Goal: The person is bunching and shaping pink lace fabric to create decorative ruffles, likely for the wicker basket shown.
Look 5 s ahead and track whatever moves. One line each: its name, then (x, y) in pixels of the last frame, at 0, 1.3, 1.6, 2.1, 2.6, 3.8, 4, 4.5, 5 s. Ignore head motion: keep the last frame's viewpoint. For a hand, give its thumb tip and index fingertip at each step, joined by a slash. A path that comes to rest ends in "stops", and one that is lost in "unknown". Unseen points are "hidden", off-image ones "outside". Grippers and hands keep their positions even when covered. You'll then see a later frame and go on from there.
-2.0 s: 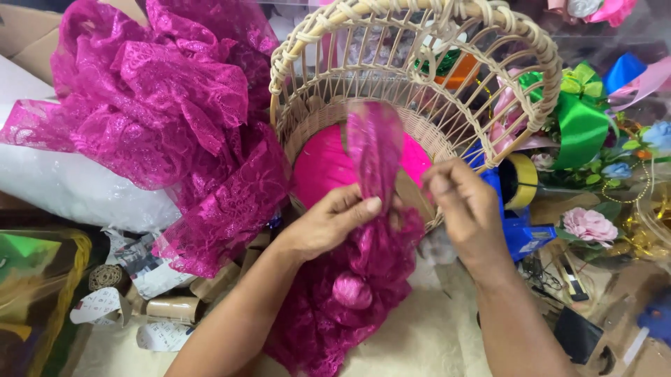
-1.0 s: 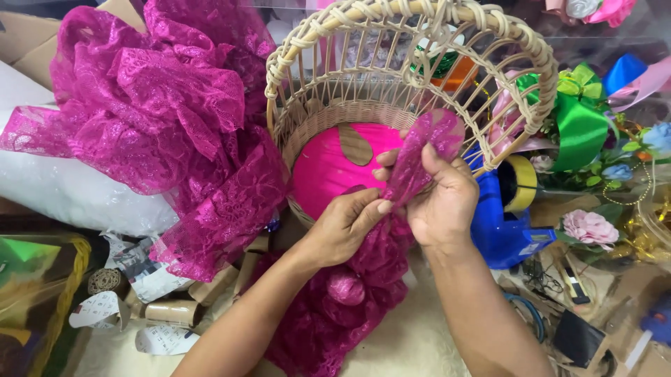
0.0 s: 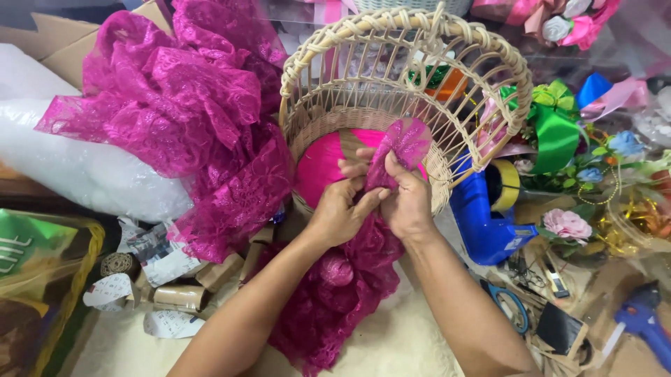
pink lace fabric piece with tied ball: (346, 267) (368, 253) (361, 232) (349, 250) (291, 189) (310, 332) (322, 316) (340, 309) (345, 297)
left hand: (386, 186)/(379, 199) (361, 238)/(371, 197) (343, 185)/(339, 157) (363, 198)/(351, 210) (216, 121)/(240, 157) (243, 299)/(201, 311) (248, 265)/(202, 264) (363, 241)/(347, 256) (352, 234)/(363, 239)
right hand: (386, 154)/(357, 148) (419, 192)/(406, 168) (456, 150)/(429, 145) (416, 172)/(389, 138) (311, 327)/(346, 297) (360, 310)/(360, 306) (402, 275)/(400, 273) (417, 268)/(399, 265) (387, 255)/(374, 225)

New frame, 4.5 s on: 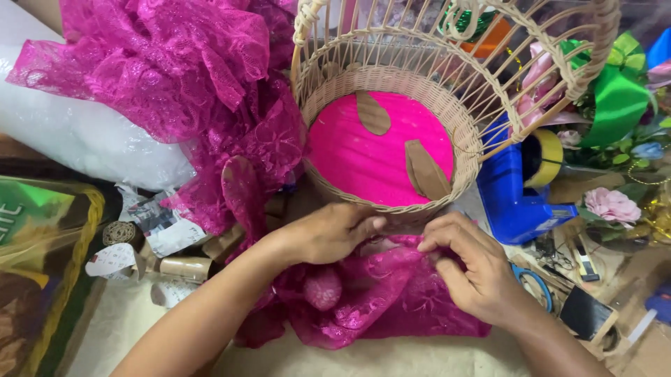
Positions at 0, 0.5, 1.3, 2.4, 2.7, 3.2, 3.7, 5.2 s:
pink lace fabric piece with tied ball: (356, 293) (362, 282) (365, 278) (373, 245) (372, 246) (373, 261) (360, 255) (403, 238)
brown cardboard petal cutout: (427, 170) (427, 170) (427, 170) (414, 151) (442, 122) (435, 99) (378, 205) (349, 188)
left hand: (382, 221)/(363, 236) (373, 215)/(384, 220) (369, 218)/(384, 225) (336, 186)/(340, 189) (350, 199)/(347, 186) (353, 256)/(348, 265) (338, 162)/(369, 162) (346, 224)/(331, 218)
right hand: (443, 253)/(423, 250) (411, 239)/(394, 203) (417, 200)/(384, 170) (400, 163)/(418, 143) (427, 131)/(440, 114) (462, 86)/(459, 71) (411, 205)/(395, 197) (472, 194)/(457, 191)

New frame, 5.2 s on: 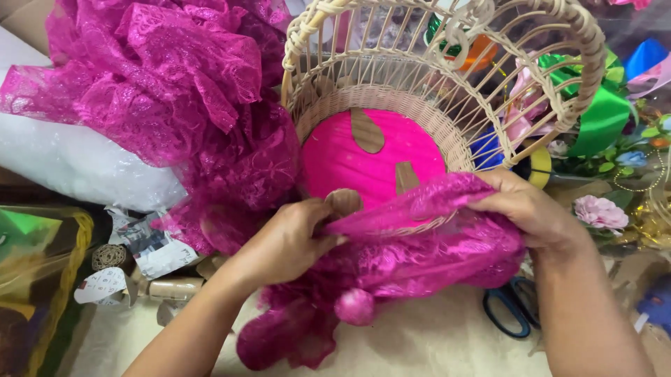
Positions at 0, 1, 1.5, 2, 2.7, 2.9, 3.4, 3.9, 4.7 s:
pink lace fabric piece with tied ball: (398, 251) (402, 250) (400, 248) (394, 236) (384, 228) (373, 226) (388, 256) (396, 251) (394, 251)
brown cardboard petal cutout: (343, 203) hidden hidden hidden hidden hidden hidden (409, 180) (416, 179)
left hand: (342, 239)/(326, 234) (400, 242)/(406, 222) (397, 220)/(369, 230) (384, 209)/(396, 203) (366, 194)/(379, 180) (336, 202)/(320, 177) (420, 225)/(378, 217) (401, 220)/(390, 211) (407, 217)/(399, 221)
right hand: (465, 205)/(450, 202) (403, 178)/(384, 171) (409, 178)/(400, 170) (434, 135)/(421, 125) (460, 157)/(450, 155) (464, 160)/(454, 153) (443, 173)/(437, 165) (434, 171)/(440, 161) (437, 166)/(445, 179)

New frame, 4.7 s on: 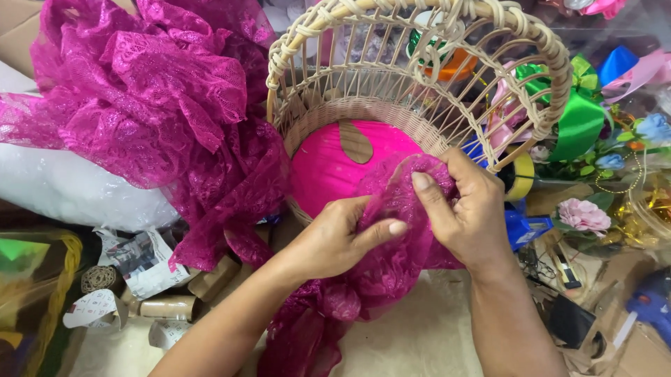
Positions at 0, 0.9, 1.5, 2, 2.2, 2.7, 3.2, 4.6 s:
pink lace fabric piece with tied ball: (383, 262) (381, 255) (382, 261) (389, 256) (391, 256) (394, 274) (386, 288) (366, 269)
brown cardboard petal cutout: (401, 191) (407, 191) (416, 203) (432, 214) (432, 214) (435, 216) (427, 223) (400, 177)
left hand: (393, 227)/(387, 232) (391, 222)/(385, 235) (407, 229)/(402, 243) (390, 249)/(380, 249) (374, 265)/(369, 220) (417, 252)/(392, 253) (396, 262)/(403, 255) (397, 216)/(393, 216)
right hand: (420, 177)/(429, 190) (432, 189)/(426, 181) (436, 160)/(414, 159) (430, 164)/(451, 161) (426, 165)/(444, 164) (440, 190)/(405, 183) (452, 197)/(440, 183) (397, 197)/(393, 182)

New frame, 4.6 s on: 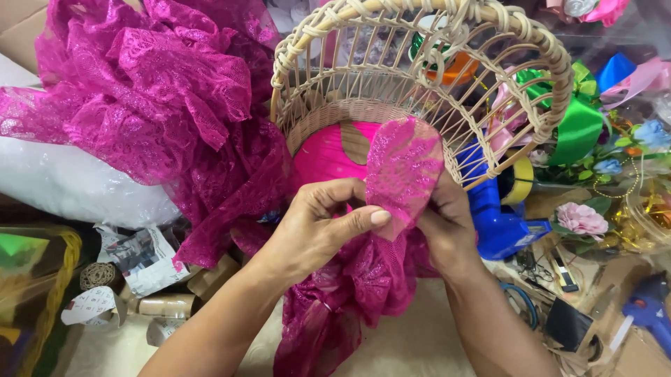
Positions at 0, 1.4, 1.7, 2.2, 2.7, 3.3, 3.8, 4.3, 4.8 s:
pink lace fabric piece with tied ball: (367, 267) (360, 268) (359, 273) (341, 282) (328, 285) (338, 284) (343, 268) (368, 289) (388, 267)
brown cardboard petal cutout: (402, 176) (388, 166) (365, 178) (320, 181) (323, 187) (344, 179) (341, 151) (409, 202) (439, 184)
left hand: (399, 214)/(394, 214) (383, 198)/(373, 192) (356, 182)/(334, 157) (330, 150)/(353, 164) (335, 156)/(356, 169) (369, 209)/(388, 170) (368, 195)/(379, 210) (408, 254)/(409, 264) (399, 205)/(421, 195)
right hand: (398, 196)/(395, 181) (365, 219)/(359, 203) (351, 232)/(354, 207) (332, 254)/(323, 238) (323, 245)/(337, 258) (340, 242)/(350, 253) (351, 253)/(345, 211) (397, 217)/(384, 195) (451, 176)/(410, 185)

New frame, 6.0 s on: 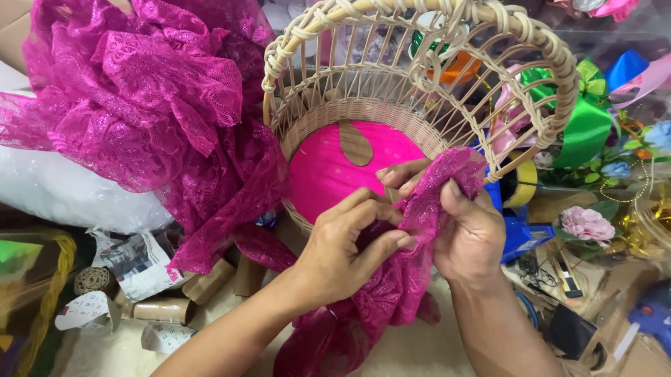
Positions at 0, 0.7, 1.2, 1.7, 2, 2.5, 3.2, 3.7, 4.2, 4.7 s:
pink lace fabric piece with tied ball: (393, 283) (407, 278) (372, 295) (359, 281) (360, 283) (352, 289) (348, 284) (359, 289) (370, 276) (372, 291)
brown cardboard petal cutout: (440, 197) (442, 197) (393, 216) (352, 200) (352, 193) (342, 195) (320, 178) (307, 170) (346, 157) (398, 162)
left hand: (409, 236)/(402, 224) (412, 261)/(390, 253) (389, 217)/(403, 188) (334, 169)/(357, 156) (367, 187)/(374, 194) (375, 191)/(388, 188) (339, 164)/(354, 169) (323, 149)/(334, 153) (374, 194)/(378, 226) (400, 221)/(422, 228)
right hand: (444, 189)/(410, 189) (448, 187)/(408, 199) (378, 227)/(367, 212) (358, 253)/(346, 220) (372, 245)/(364, 221) (334, 259)/(329, 202) (346, 255)/(346, 251) (356, 218)/(343, 241) (380, 197)/(370, 216) (368, 280)/(367, 292)

